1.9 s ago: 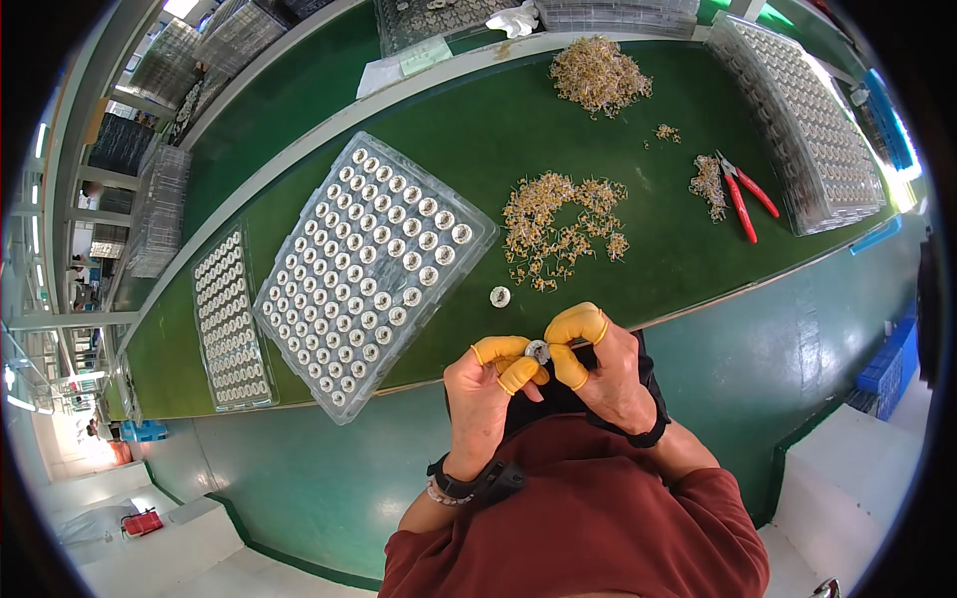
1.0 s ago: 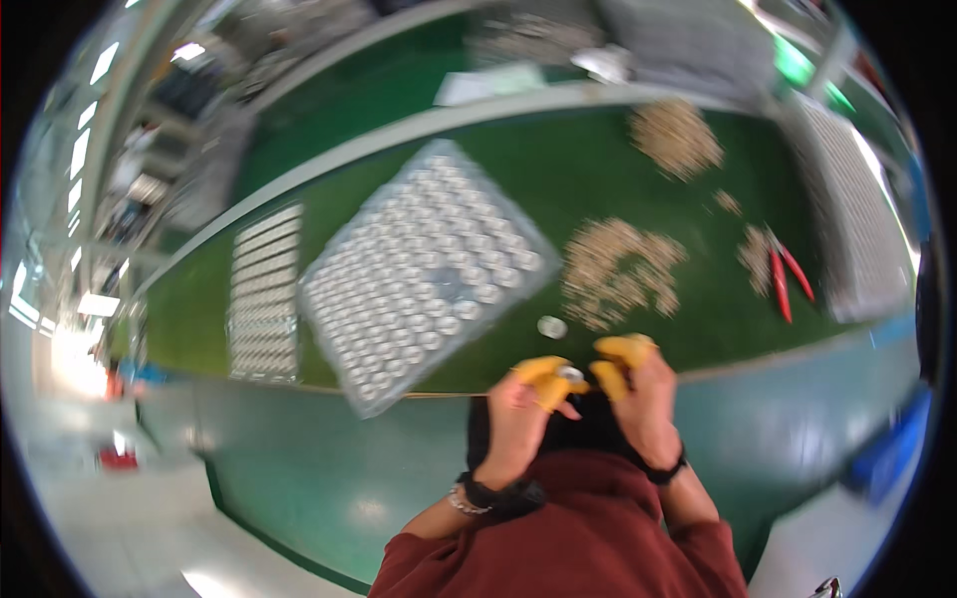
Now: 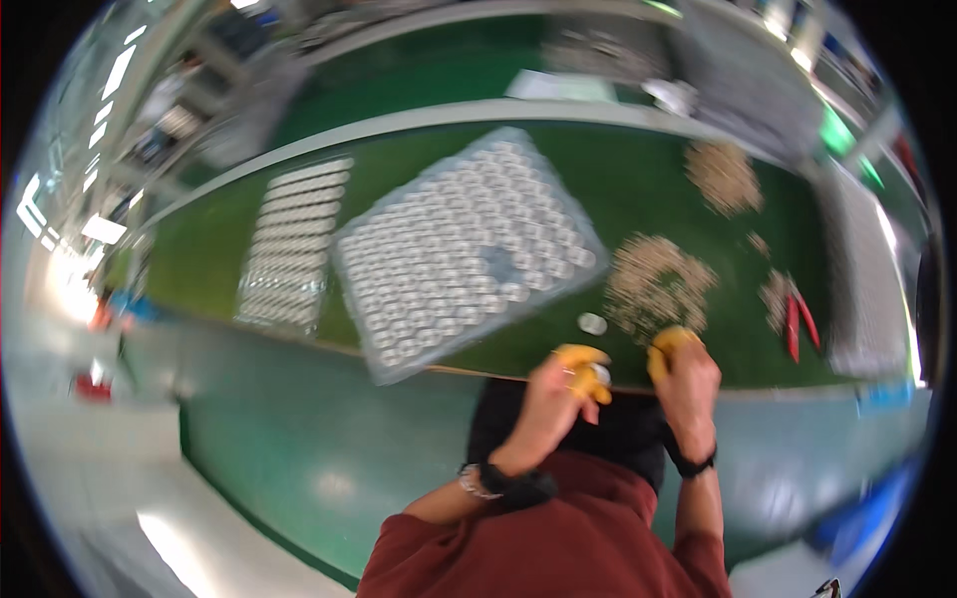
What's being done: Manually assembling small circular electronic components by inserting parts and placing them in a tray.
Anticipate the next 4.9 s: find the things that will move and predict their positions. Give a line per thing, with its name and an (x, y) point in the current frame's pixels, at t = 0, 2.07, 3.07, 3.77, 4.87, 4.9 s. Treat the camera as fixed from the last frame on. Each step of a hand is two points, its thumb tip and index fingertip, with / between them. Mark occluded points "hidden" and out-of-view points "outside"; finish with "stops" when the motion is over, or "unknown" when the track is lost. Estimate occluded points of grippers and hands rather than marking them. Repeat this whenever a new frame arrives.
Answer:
round white component: (600, 374) (621, 389) (625, 396) (494, 275) (499, 255) (499, 255)
round white component: (513, 293) (513, 293) (513, 293) (513, 293) (574, 355) (583, 360)
left hand: (593, 370)/(602, 360) (611, 395)/(613, 385) (614, 405)/(614, 393) (485, 275)/(476, 266) (561, 355)/(559, 339) (573, 368)/(573, 348)
right hand: (657, 352)/(662, 347) (638, 387)/(642, 378) (633, 396)/(646, 379) (662, 369)/(672, 365) (632, 377)/(639, 367) (623, 376)/(631, 365)

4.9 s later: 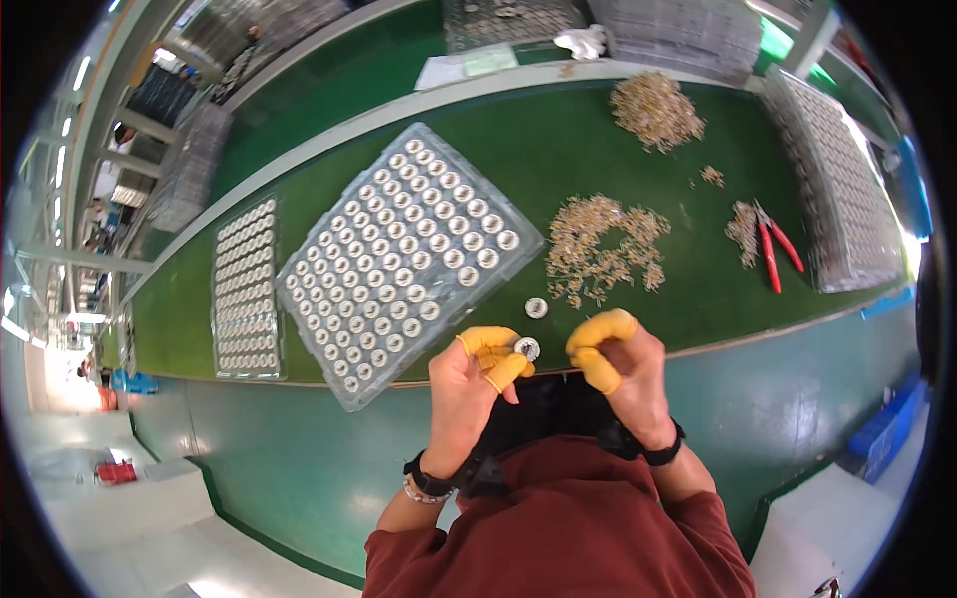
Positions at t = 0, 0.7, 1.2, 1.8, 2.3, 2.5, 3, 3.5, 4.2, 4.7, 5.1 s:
round white component: (526, 350) (558, 359) (557, 362) (542, 354) (548, 360) (553, 360) (556, 359) (564, 362) (572, 371) (567, 371) (555, 367)
left hand: (521, 358)/(517, 337) (553, 367)/(552, 350) (552, 374)/(549, 348) (531, 356)/(540, 338) (545, 361)/(553, 339) (552, 364)/(552, 341) (548, 360)/(552, 345) (558, 369)/(560, 351) (568, 379)/(570, 365) (571, 380)/(566, 366) (549, 372)/(546, 356)
right hand: (577, 356)/(582, 343) (567, 361)/(575, 352) (572, 366)/(582, 348) (607, 328)/(614, 316) (612, 321)/(614, 309) (607, 323)/(615, 315) (615, 325)/(621, 310) (602, 326)/(609, 315) (589, 364)/(590, 354) (581, 375)/(579, 363) (585, 367)/(595, 340)

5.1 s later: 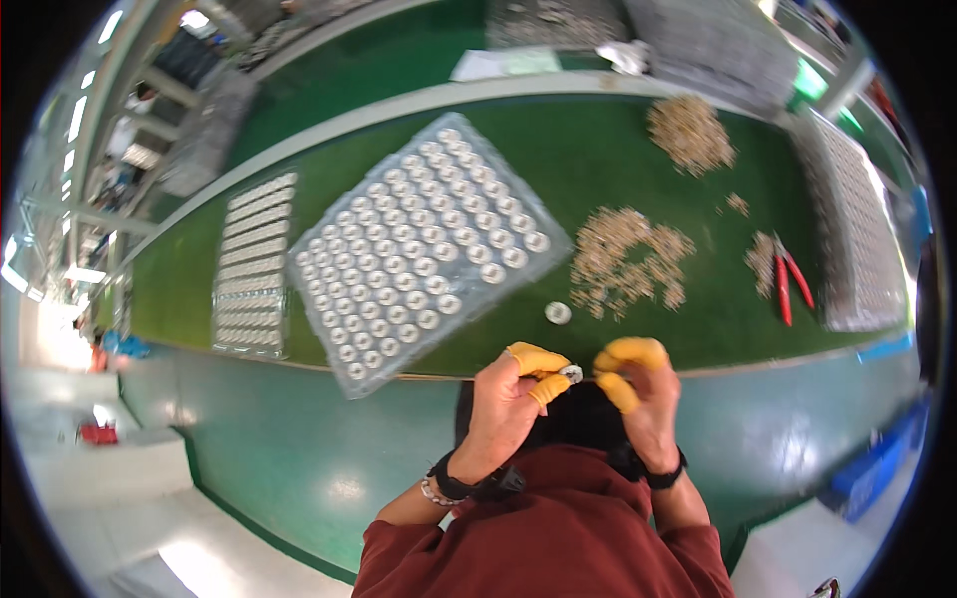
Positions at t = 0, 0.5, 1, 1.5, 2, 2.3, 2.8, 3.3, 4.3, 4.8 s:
round white component: (571, 374) (459, 273) stops
round white component: (449, 303) (449, 303) (449, 303) (450, 305) (447, 305) (461, 316) (555, 362) (563, 368) (570, 369) (573, 372)
left hand: (562, 378)/(561, 361) (455, 271)/(442, 264) (447, 291)/(439, 277) (444, 302)/(435, 290) (438, 312)/(426, 302) (450, 319)/(439, 306) (546, 366)/(543, 344) (555, 374)/(556, 354) (560, 374)/(562, 357) (565, 379)/(565, 359)
right hand: (598, 377)/(611, 351) (627, 360)/(633, 346) (623, 358)/(630, 346) (621, 362)/(629, 351) (627, 345)/(634, 329) (595, 322)/(608, 308) (636, 342)/(645, 328) (638, 339)/(644, 324) (666, 351)/(668, 333) (642, 344)/(654, 335)

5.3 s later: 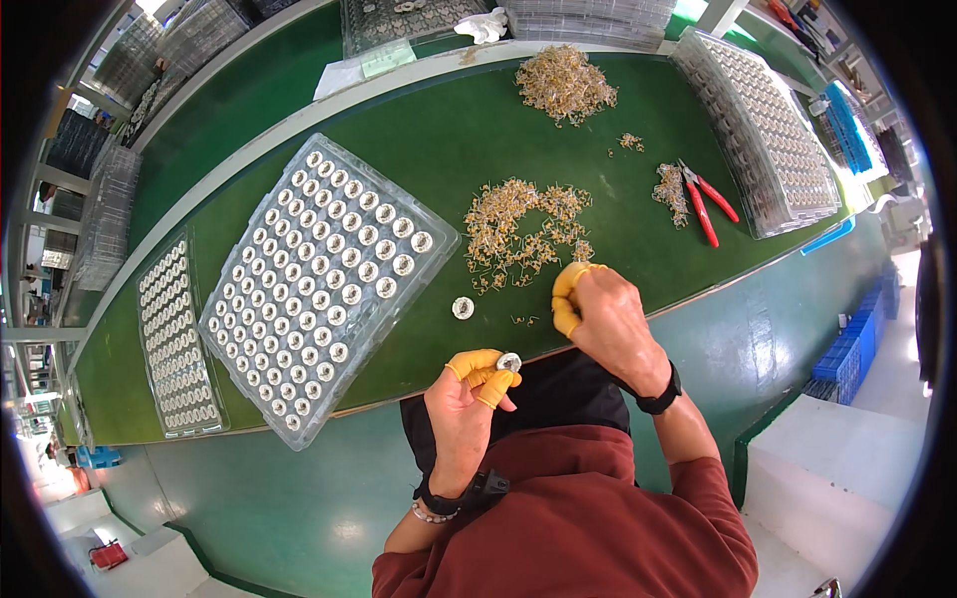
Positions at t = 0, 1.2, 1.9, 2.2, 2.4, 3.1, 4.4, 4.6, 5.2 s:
round white component: (508, 363) (538, 367) (536, 368) (538, 369) (534, 369) (528, 369) (517, 365) (516, 363) (504, 361)
left hand: (505, 373)/(499, 356) (533, 373)/(532, 361) (534, 378)/(530, 363) (531, 371)/(533, 363) (534, 378)/(529, 363) (528, 377)/(523, 361) (511, 368)/(509, 347) (511, 368)/(509, 349) (495, 362)/(499, 346)
right hand: (564, 302)/(572, 296) (551, 356)/(556, 348) (547, 364)/(557, 355) (544, 364)/(556, 354) (541, 365)/(553, 353) (537, 369)/(537, 352) (547, 335)/(555, 314) (548, 338)/(560, 328) (552, 330)/(551, 313)

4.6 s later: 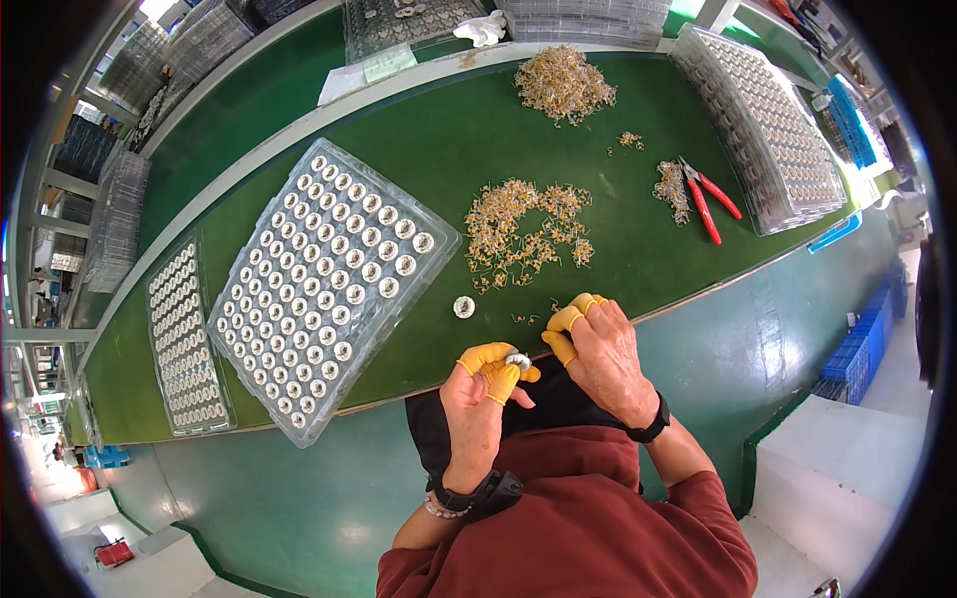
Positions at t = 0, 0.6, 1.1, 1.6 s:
right hand: (551, 338)/(562, 327) (554, 329)/(552, 312) (557, 326)/(555, 311) (570, 327)/(568, 307)

